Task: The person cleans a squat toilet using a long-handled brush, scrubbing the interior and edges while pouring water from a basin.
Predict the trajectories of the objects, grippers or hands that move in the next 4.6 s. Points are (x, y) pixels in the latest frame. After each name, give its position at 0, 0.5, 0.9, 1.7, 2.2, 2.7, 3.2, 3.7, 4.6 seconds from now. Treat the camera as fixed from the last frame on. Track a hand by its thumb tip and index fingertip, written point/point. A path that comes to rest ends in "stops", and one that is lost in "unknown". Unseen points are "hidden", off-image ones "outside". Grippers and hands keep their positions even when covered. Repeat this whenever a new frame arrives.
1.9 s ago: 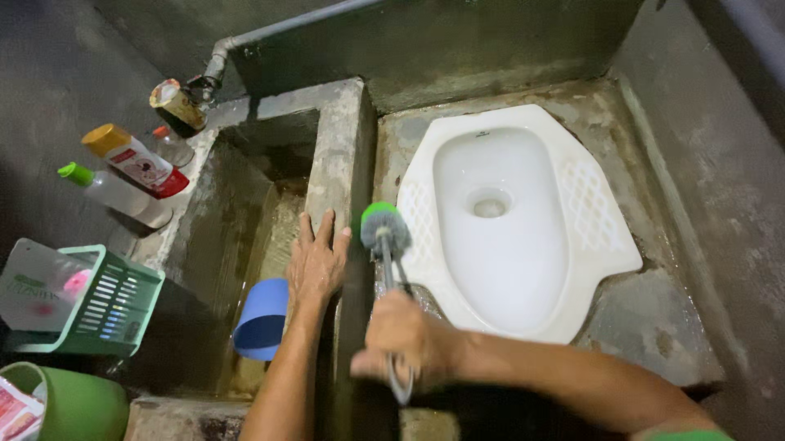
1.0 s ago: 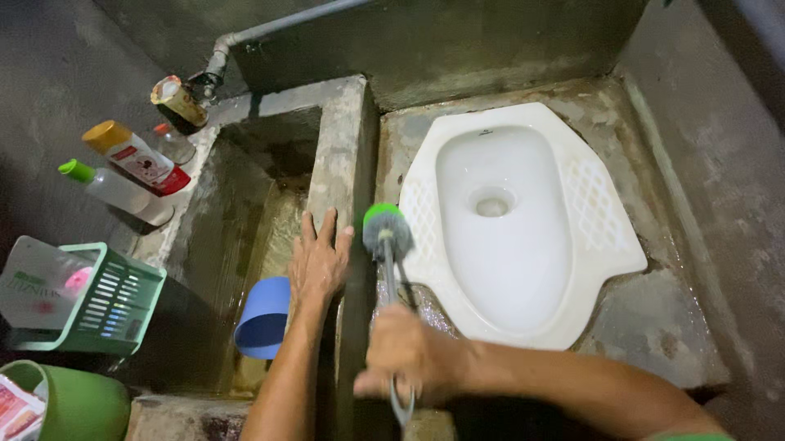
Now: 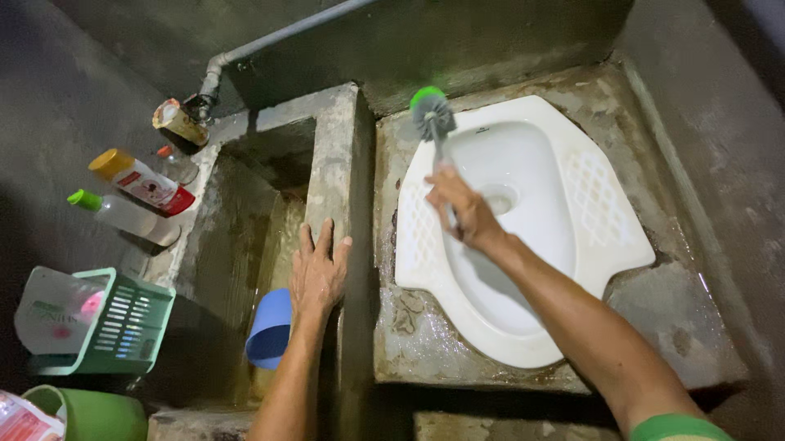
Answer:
gray and green toilet brush: (439, 151) (422, 190) (407, 196) (419, 187) (423, 195) (429, 189) (397, 217) (431, 155) (453, 207)
left hand: (346, 243)/(325, 220) (348, 244)/(325, 220) (346, 243)/(326, 222) (347, 245)/(327, 222) (352, 241)/(330, 219) (364, 238)/(344, 215) stops
right hand: (429, 198)/(431, 196) (405, 241)/(419, 246) (388, 251)/(409, 260) (404, 254)/(422, 263) (419, 254)/(436, 259) (432, 261)/(434, 235) (460, 282)/(424, 239) (465, 189)/(466, 177) (511, 259)/(501, 228)

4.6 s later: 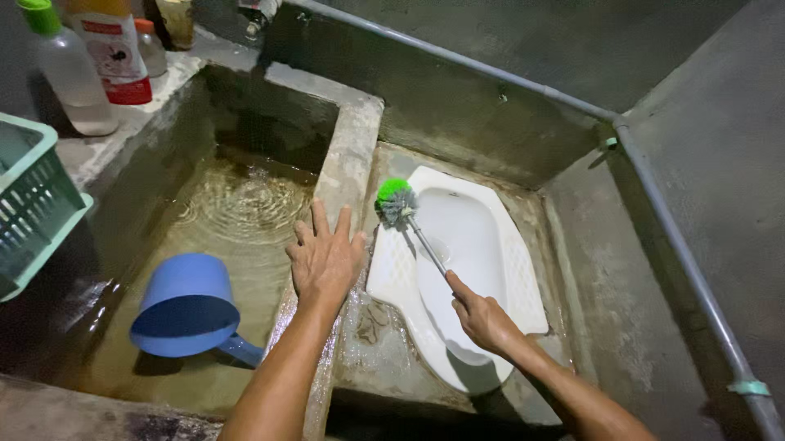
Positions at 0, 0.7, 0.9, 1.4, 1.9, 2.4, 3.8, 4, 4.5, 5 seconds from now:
gray and green toilet brush: (424, 241) (452, 202) (427, 191) (401, 222) (402, 226) (407, 224) (417, 245) (425, 208) (435, 214) (413, 218)
right hand: (458, 305)/(454, 276) (461, 248)/(459, 238) (432, 229)/(433, 205) (423, 279)/(420, 249) (419, 285)/(419, 252) (428, 276)/(430, 245) (445, 303)/(443, 270) (437, 257)/(440, 233) (450, 268)/(453, 239) (440, 278)/(439, 251)

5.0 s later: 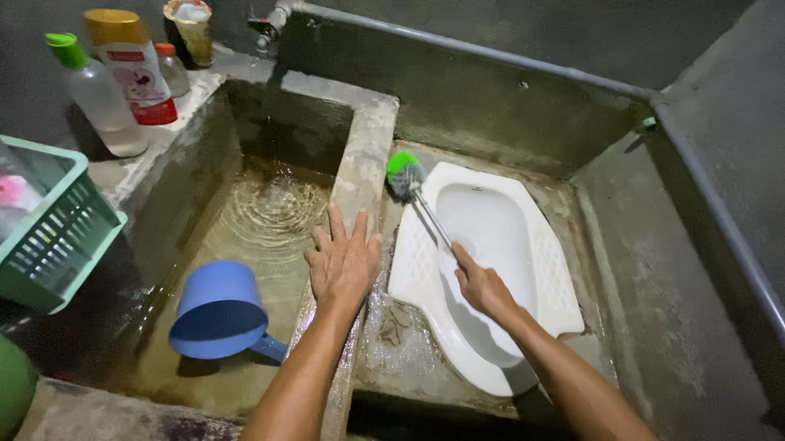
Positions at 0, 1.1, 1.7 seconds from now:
gray and green toilet brush: (430, 216) (428, 187) (446, 185)
right hand: (460, 275)/(459, 247) (446, 237)/(447, 209) (452, 233)/(458, 209)

